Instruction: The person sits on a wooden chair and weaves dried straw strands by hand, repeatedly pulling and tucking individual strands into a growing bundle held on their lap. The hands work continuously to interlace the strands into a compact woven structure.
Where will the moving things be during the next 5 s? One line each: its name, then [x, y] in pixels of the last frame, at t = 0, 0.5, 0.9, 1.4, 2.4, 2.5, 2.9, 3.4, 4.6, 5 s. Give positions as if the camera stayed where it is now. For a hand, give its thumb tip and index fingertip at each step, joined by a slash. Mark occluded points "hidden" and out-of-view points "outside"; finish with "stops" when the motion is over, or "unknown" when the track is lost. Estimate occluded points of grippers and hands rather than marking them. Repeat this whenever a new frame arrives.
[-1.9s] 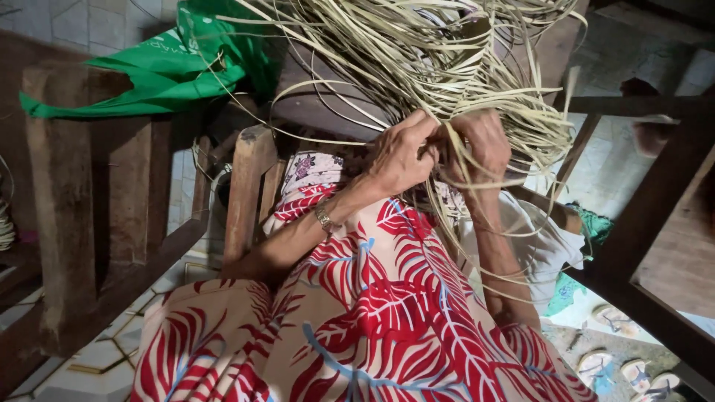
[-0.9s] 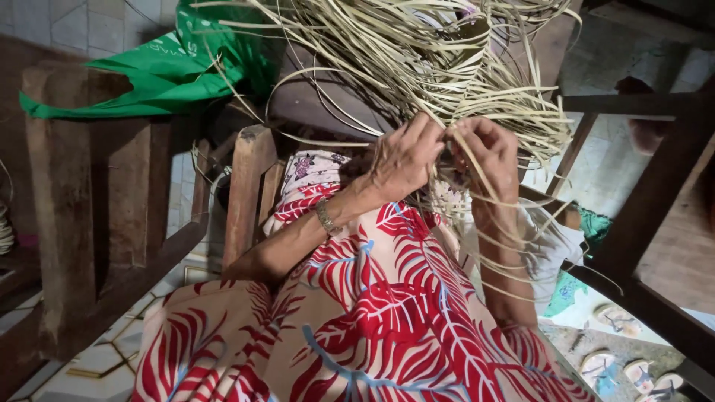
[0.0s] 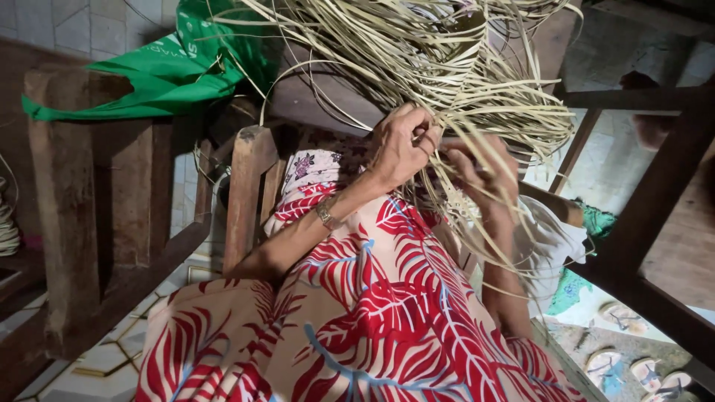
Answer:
woven bundle of dried straw strands: [447, 76] [453, 75] [449, 75] [450, 72] [453, 76] [453, 77] [448, 75] [450, 71] [459, 67] [460, 65]
left hand: [434, 130]/[430, 135] [438, 132]/[430, 133] [438, 131]/[432, 135] [444, 125]/[429, 133] [435, 138]/[436, 134] [433, 139]/[436, 136] [424, 135]/[436, 134] [427, 130]/[424, 128] [447, 121]/[438, 127] [437, 123]/[433, 130]
right hand: [448, 161]/[450, 160] [464, 135]/[463, 119] [439, 146]/[452, 143] [693, 195]/[685, 210] [460, 135]/[454, 151] [448, 139]/[447, 156] [445, 132]/[442, 140] [443, 142]/[446, 130] [398, 182]/[403, 180] [392, 190]/[392, 189]

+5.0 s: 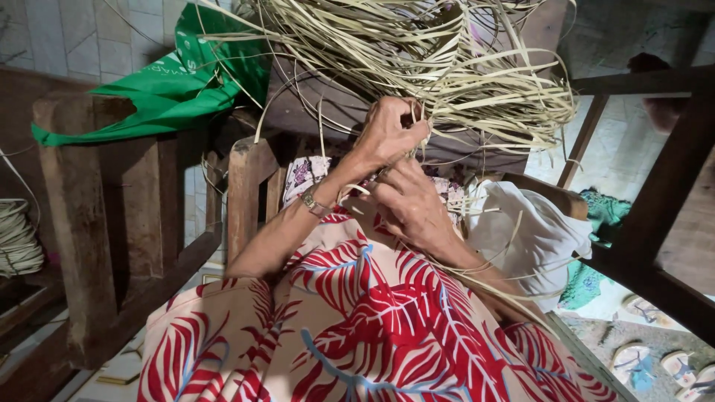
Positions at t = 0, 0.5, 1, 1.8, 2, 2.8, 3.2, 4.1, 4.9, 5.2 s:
woven bundle of dried straw strands: [436, 69] [436, 71] [434, 69] [432, 72] [432, 72] [418, 66] [423, 63] [429, 59] [437, 62] [448, 63]
left hand: [420, 127]/[417, 135] [423, 128]/[404, 138] [423, 134]/[403, 138] [421, 134]/[419, 143] [419, 135]/[419, 141] [405, 117]/[402, 119] [395, 118]/[393, 125] [396, 120]/[388, 126] [409, 141]/[408, 131] [420, 140]/[419, 123]
right hand: [374, 198]/[375, 197] [411, 173]/[411, 161] [413, 153]/[412, 137] [390, 175]/[391, 170] [387, 177]/[385, 173] [435, 128]/[443, 105] [456, 77]/[452, 57] [415, 202]/[405, 202] [457, 139]/[452, 130] [442, 167]/[436, 161]

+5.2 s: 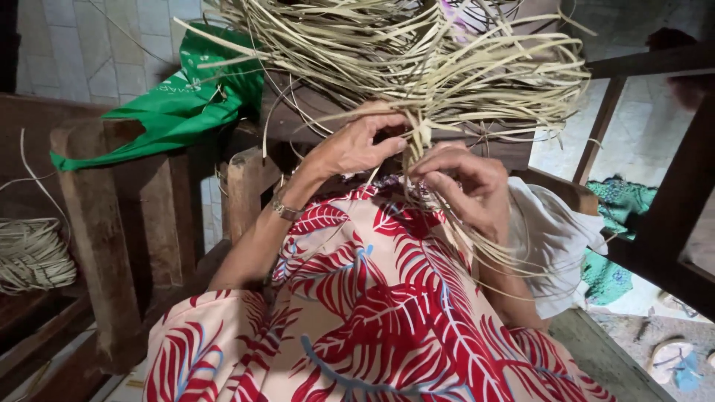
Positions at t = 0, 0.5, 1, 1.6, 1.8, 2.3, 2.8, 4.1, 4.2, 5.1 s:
left hand: [408, 147]/[407, 129] [413, 150]/[408, 136] [414, 147]/[417, 140] [402, 146]/[413, 131] [399, 151]/[410, 125] [422, 145]/[411, 136] [416, 137]/[411, 145] [421, 133]/[417, 141] [420, 132]/[419, 139] [385, 185]/[386, 138]
right hand: [421, 176]/[414, 170] [428, 169]/[420, 165] [419, 161]/[416, 155] [415, 155]/[410, 141] [411, 153]/[408, 142] [413, 156]/[413, 159] [404, 160]/[401, 158] [396, 168]/[394, 175] [395, 170]/[392, 175] [403, 158]/[423, 122]

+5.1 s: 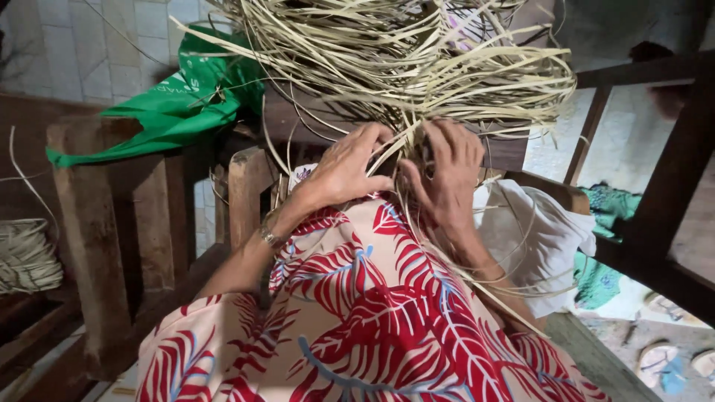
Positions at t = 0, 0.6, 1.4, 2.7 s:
woven bundle of dried straw strands: [422, 67] [388, 64] stops
left hand: [386, 183]/[388, 137] [231, 112]/[207, 74] [376, 107]/[378, 110] [374, 120]/[383, 117]
right hand: [404, 157]/[425, 121] [415, 156]/[409, 120] [396, 148]/[396, 138] [402, 117]/[401, 105]

